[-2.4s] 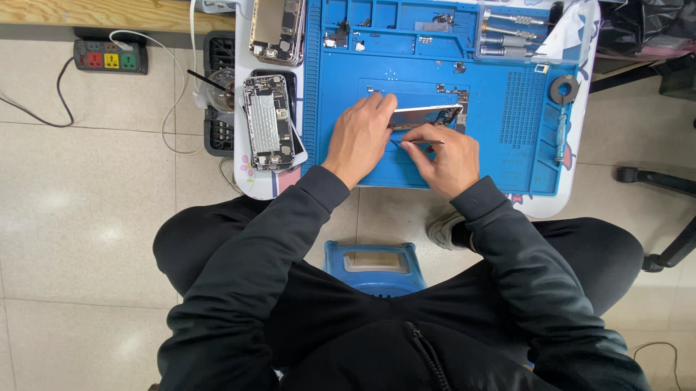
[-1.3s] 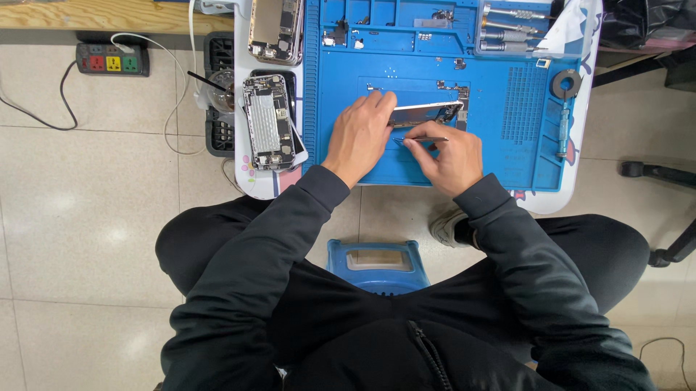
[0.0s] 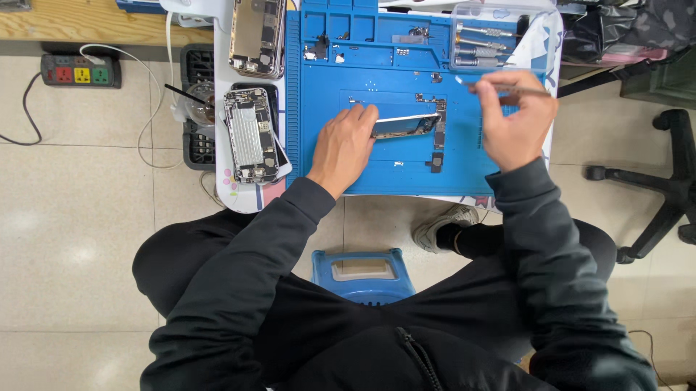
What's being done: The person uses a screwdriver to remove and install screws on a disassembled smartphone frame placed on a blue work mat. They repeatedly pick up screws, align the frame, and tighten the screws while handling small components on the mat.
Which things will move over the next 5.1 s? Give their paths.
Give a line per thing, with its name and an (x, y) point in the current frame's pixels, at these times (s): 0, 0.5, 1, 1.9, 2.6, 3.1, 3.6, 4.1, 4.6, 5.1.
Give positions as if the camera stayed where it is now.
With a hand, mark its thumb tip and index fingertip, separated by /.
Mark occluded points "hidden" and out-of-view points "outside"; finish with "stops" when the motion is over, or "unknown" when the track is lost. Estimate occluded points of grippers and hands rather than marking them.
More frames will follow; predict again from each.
metal tweezers: (505, 88) (460, 56) (458, 58) (466, 54) (438, 146) (417, 150) (414, 150) (417, 148) (484, 57) (458, 53)
right hand: (483, 78)/(479, 82) (444, 55)/(447, 54) (441, 56)/(444, 57) (446, 51)/(449, 54) (418, 145)/(419, 146) (406, 149)/(403, 143) (403, 148)/(402, 144) (405, 147)/(401, 145) (460, 53)/(457, 55) (437, 53)/(440, 50)

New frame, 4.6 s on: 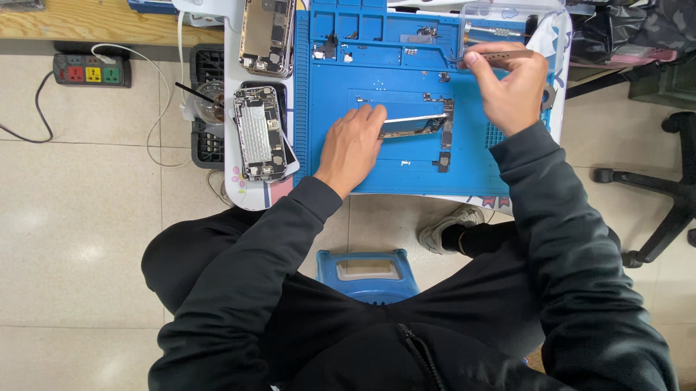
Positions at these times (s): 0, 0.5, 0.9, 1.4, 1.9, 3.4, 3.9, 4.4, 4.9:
metal tweezers: (493, 56) (466, 53) (462, 53) (462, 52) (554, 64) (499, 94) (490, 101) stops
light blue precision screwdriver: (544, 130) (544, 130) (544, 130) (544, 130) (544, 130) (544, 130) (544, 130) (558, 129) (560, 129)
left hand: (374, 139)/(377, 126) (370, 136)/(376, 126) (369, 136)/(376, 127) (370, 136)/(376, 128) (378, 138)/(376, 128) (379, 136)/(378, 134) (378, 131)/(374, 133) (399, 135)/(390, 132) (406, 131)/(402, 130)
right hand: (470, 52)/(467, 54) (446, 52)/(449, 49) (443, 53)/(447, 49) (444, 53)/(446, 50) (535, 51)/(530, 44) (493, 112)/(493, 89) (543, 129)/(558, 129) (536, 137)/(548, 137) (535, 142)/(544, 142)

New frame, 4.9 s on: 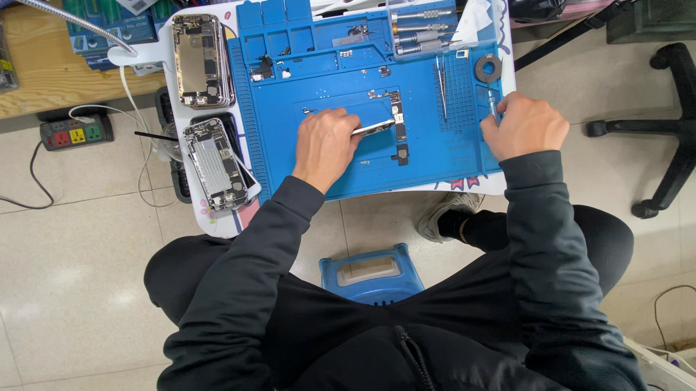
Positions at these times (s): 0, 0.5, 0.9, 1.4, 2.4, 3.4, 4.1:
light blue precision screwdriver: (493, 104) (467, 90) (441, 94) (434, 99) (436, 94) (367, 114) (363, 117)
left hand: (358, 133)/(354, 133) (349, 135)/(347, 138) (351, 134)/(346, 142) (350, 136)/(347, 140) (351, 137)/(347, 140) (346, 136)/(339, 141) (347, 133)/(335, 140)
right hand: (493, 116)/(502, 114) (465, 97)/(469, 92) (442, 97)/(452, 94) (436, 101)/(445, 99) (451, 103)/(448, 89) (357, 116)/(366, 115) (355, 120)/(364, 118)

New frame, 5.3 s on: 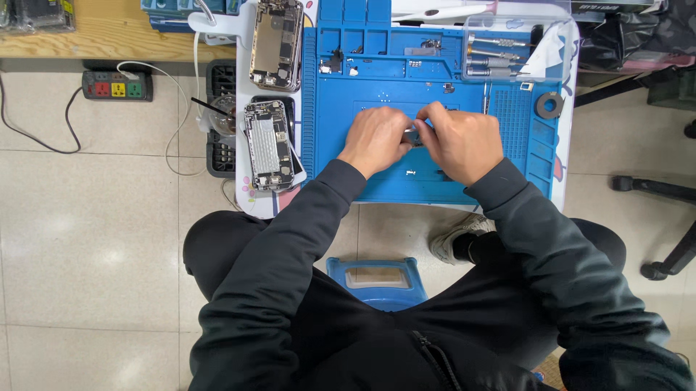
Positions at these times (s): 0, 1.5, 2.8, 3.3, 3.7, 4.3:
left hand: (401, 143)/(394, 143) (401, 143)/(399, 138) (394, 165)/(414, 126) (396, 160)/(401, 145) stops

